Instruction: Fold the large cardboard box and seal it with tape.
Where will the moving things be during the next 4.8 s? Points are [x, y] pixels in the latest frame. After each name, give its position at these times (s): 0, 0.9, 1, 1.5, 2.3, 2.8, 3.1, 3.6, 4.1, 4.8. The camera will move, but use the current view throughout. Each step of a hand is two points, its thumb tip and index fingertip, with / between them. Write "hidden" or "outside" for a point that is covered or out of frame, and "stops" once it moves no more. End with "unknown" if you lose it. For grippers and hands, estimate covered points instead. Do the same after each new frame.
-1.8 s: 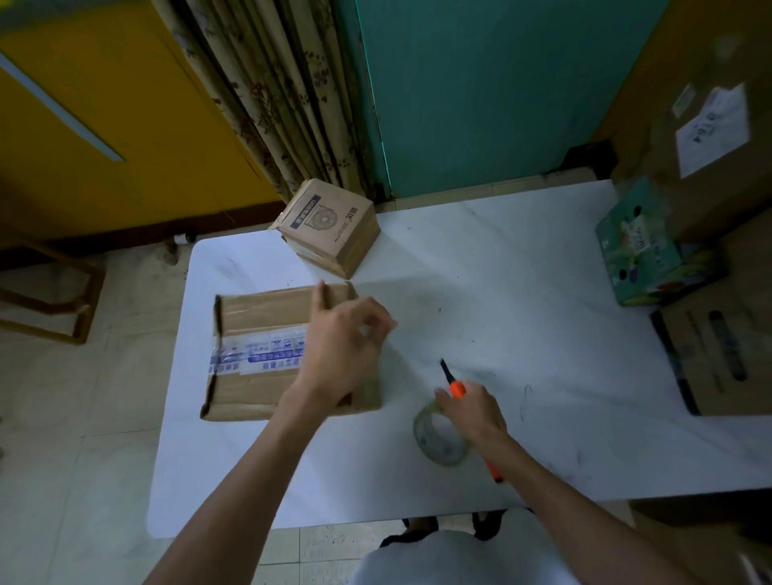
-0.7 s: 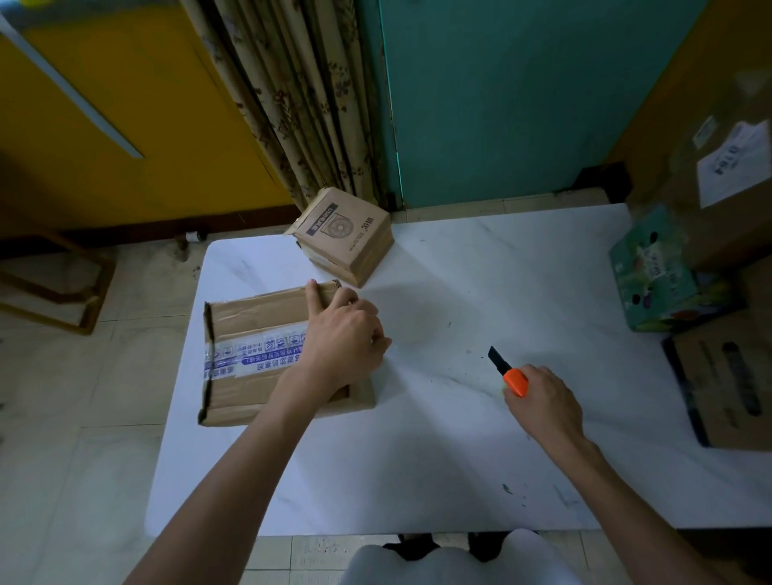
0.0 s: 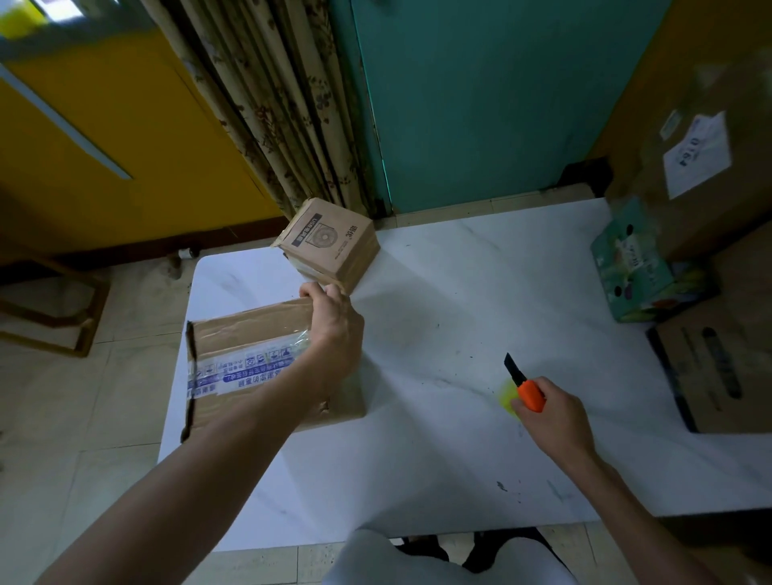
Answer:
large cardboard box with blue-printed tape: [273, 368] [267, 380] [266, 379] [267, 380] [289, 371] [372, 359] [361, 364] stops
yellowish clear tape roll: [516, 398] [538, 386] stops
orange utility knife: [536, 404] [504, 412] [496, 418] stops
left hand: [340, 340]/[329, 313] [202, 348]/[197, 378] [197, 345]/[199, 380] [175, 352]/[196, 372] [191, 333]/[213, 361] [292, 372]/[309, 393] [289, 327]/[305, 339] [318, 343]/[287, 344] [371, 337]/[291, 321] [339, 350]/[281, 347]
right hand: [512, 401]/[525, 405] [501, 422]/[500, 392] [492, 424]/[488, 393] [357, 362]/[378, 366] [359, 359]/[358, 380] [404, 335]/[444, 333] [388, 341]/[432, 330] [401, 328]/[433, 334] [375, 338]/[440, 309] [384, 348]/[434, 332]

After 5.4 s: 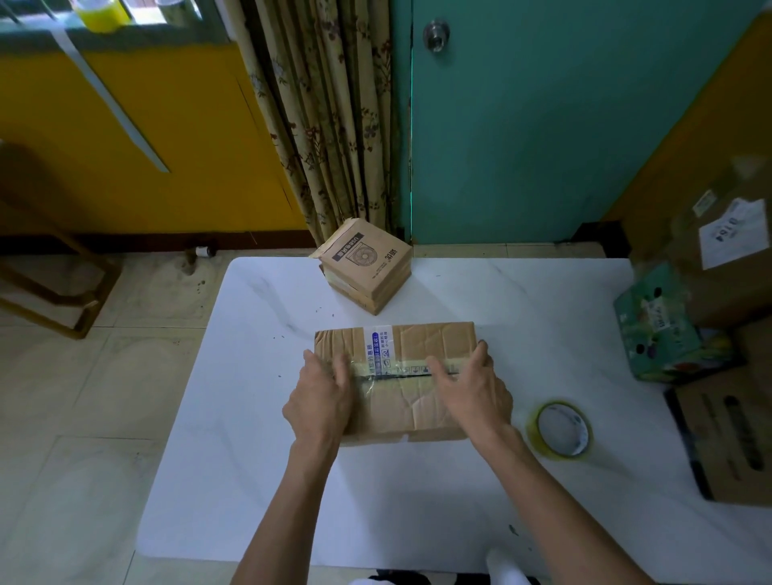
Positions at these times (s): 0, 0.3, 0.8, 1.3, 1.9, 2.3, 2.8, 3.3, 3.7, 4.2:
large cardboard box with blue-printed tape: [397, 382] [397, 381] [397, 384] [390, 375] [379, 378] [396, 373] stops
left hand: [344, 352]/[317, 362] [367, 355]/[326, 370] [366, 377]/[342, 373] [328, 368]/[336, 389] [350, 415]/[359, 399] [393, 335]/[346, 320] [352, 324]/[341, 347] [367, 324]/[339, 348] [383, 333]/[347, 343] [328, 323]/[339, 349]
right hand: [432, 358]/[481, 345] [422, 357]/[472, 351] [439, 372]/[456, 380] [473, 341]/[459, 363] [391, 359]/[429, 349] [392, 345]/[453, 347] [437, 325]/[449, 349] [429, 322]/[450, 347] [411, 338]/[442, 344] [453, 326]/[449, 348]

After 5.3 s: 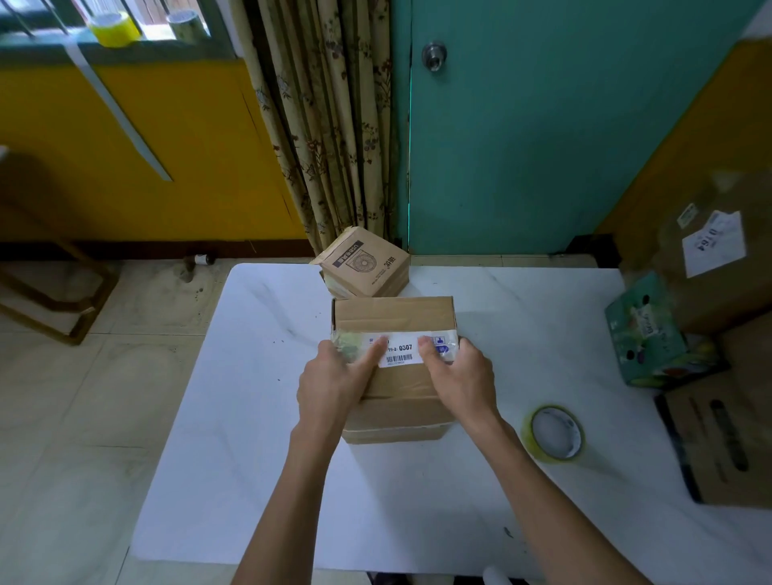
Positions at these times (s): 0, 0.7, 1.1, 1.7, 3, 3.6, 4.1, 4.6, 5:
large cardboard box with blue-printed tape: [396, 370] [398, 369] [416, 354] [401, 379] [406, 375] stops
left hand: [380, 336]/[344, 357] [352, 328]/[352, 364] [327, 343]/[354, 361] [370, 362]/[337, 359] [364, 353]/[323, 328] [373, 364]/[336, 353] [391, 362]/[327, 358] [349, 349]/[332, 356] [407, 358]/[338, 335]
right hand: [424, 337]/[438, 354] [458, 335]/[445, 368] [430, 325]/[418, 313] [391, 369]/[456, 328] [464, 343]/[470, 351] [450, 356]/[469, 364] [433, 362]/[475, 368] [470, 347]/[481, 362] [457, 344]/[472, 366]

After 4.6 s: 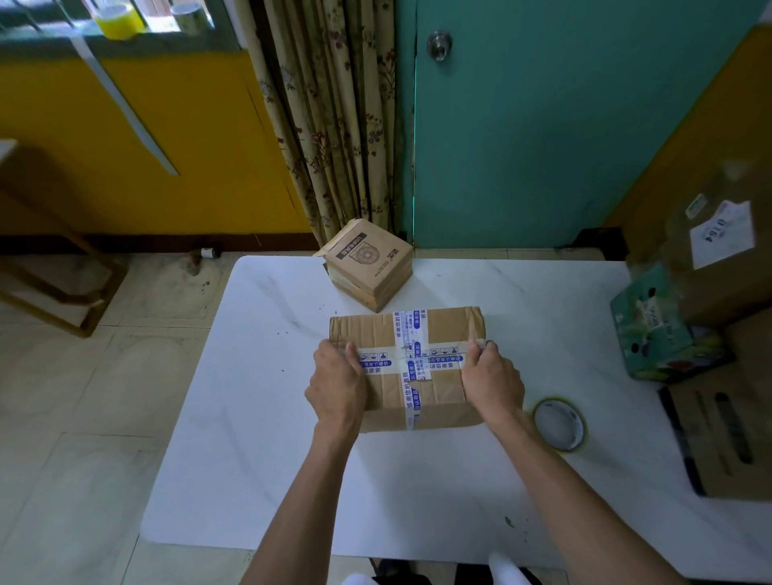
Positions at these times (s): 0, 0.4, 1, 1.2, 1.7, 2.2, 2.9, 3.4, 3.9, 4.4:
large cardboard box with blue-printed tape: [410, 368] [408, 367] [413, 371] [411, 369] [401, 351] [398, 351] [412, 350] [413, 351] [413, 348] [394, 346]
left hand: [351, 340]/[335, 346] [408, 349]/[340, 326] [367, 348]/[344, 361] [358, 344]/[343, 363] [329, 359]/[331, 377] [394, 328]/[363, 317] [362, 313]/[360, 344] [363, 309]/[367, 340] [382, 319]/[372, 346] [318, 321]/[343, 352]
right hand: [472, 338]/[482, 354] [459, 335]/[474, 357] [471, 347]/[466, 373] [478, 339]/[470, 369] [428, 322]/[450, 299] [417, 328]/[445, 330] [463, 307]/[463, 339] [467, 304]/[463, 335] [449, 324]/[448, 351] [472, 324]/[454, 372]

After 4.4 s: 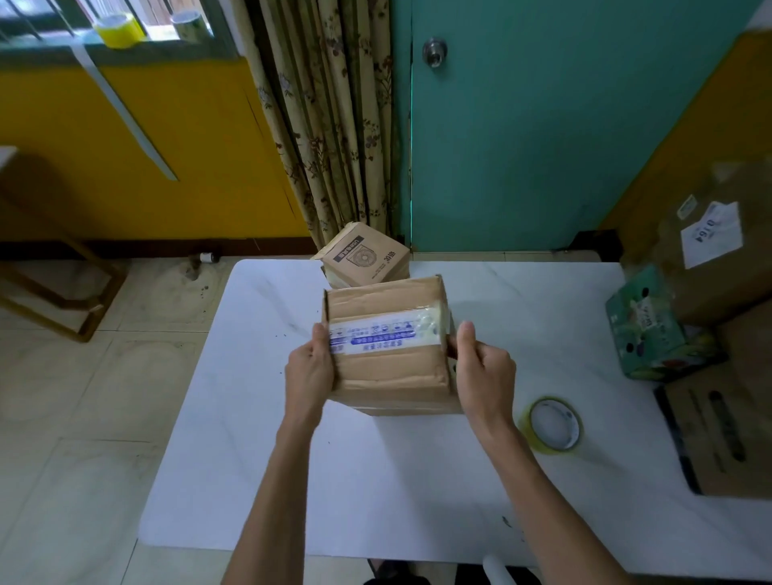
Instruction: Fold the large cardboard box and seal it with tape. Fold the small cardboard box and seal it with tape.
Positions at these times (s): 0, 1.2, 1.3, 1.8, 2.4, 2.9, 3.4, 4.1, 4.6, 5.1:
large cardboard box with blue-printed tape: [390, 346] [448, 316] [499, 303] outside outside outside outside hidden hidden hidden
small cardboard box with fan print: [363, 257] [363, 257] [363, 257] [363, 257] [363, 257] [363, 257] [363, 257] [363, 257] [360, 266] [392, 283]
left hand: [315, 322]/[340, 353] [370, 302]/[387, 297] [409, 280]/[420, 271] outside outside outside outside [345, 257]/[338, 278] [352, 259]/[349, 270] [382, 301]/[369, 280]
right hand: [466, 323]/[449, 371] [535, 307]/[527, 309] [589, 301]/[585, 330] outside outside outside outside [412, 248]/[425, 248] [388, 249]/[399, 248] [416, 306]/[426, 296]

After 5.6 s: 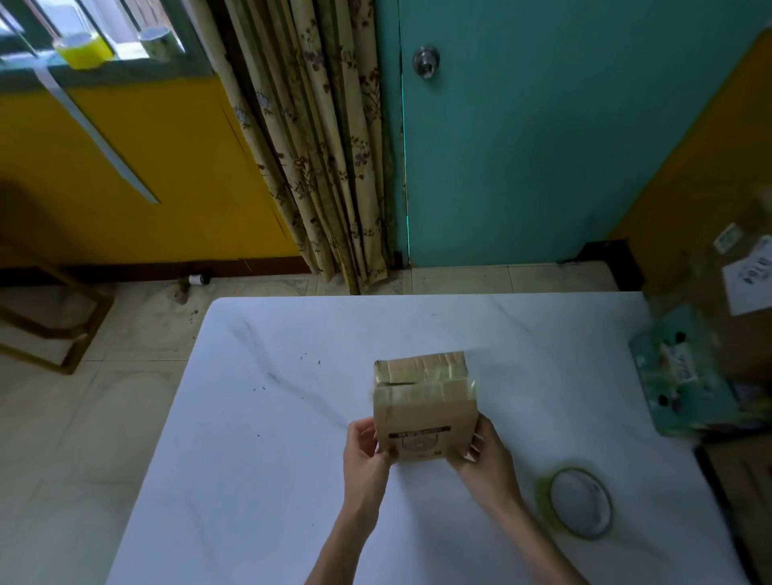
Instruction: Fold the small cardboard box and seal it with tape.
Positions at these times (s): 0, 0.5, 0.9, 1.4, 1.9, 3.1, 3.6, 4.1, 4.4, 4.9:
small cardboard box with fan print: [423, 408] [429, 427] [428, 425] [431, 424] [434, 431] [444, 443] [445, 448] [455, 474] stops
yellowish clear tape roll: [575, 503] [575, 503] [575, 503] [575, 503] [575, 503] [575, 503] [579, 500] [548, 425] [517, 420] [505, 440]
left hand: [393, 460]/[387, 427] [373, 399]/[370, 376] [402, 393]/[384, 376] [419, 396]/[400, 363] [417, 401]/[402, 381] [407, 399]/[412, 409] [417, 418]/[399, 402] [472, 401]/[460, 368] [503, 403]/[493, 376] [463, 418]/[477, 413]
right hand: [443, 451]/[455, 418] [460, 398]/[475, 378] [453, 393]/[460, 387] [452, 375]/[469, 370] [452, 383]/[459, 388] [500, 412]/[483, 436] [563, 522]/[565, 535] [571, 455]/[562, 456] [540, 460]/[530, 449] [511, 458]/[518, 462]

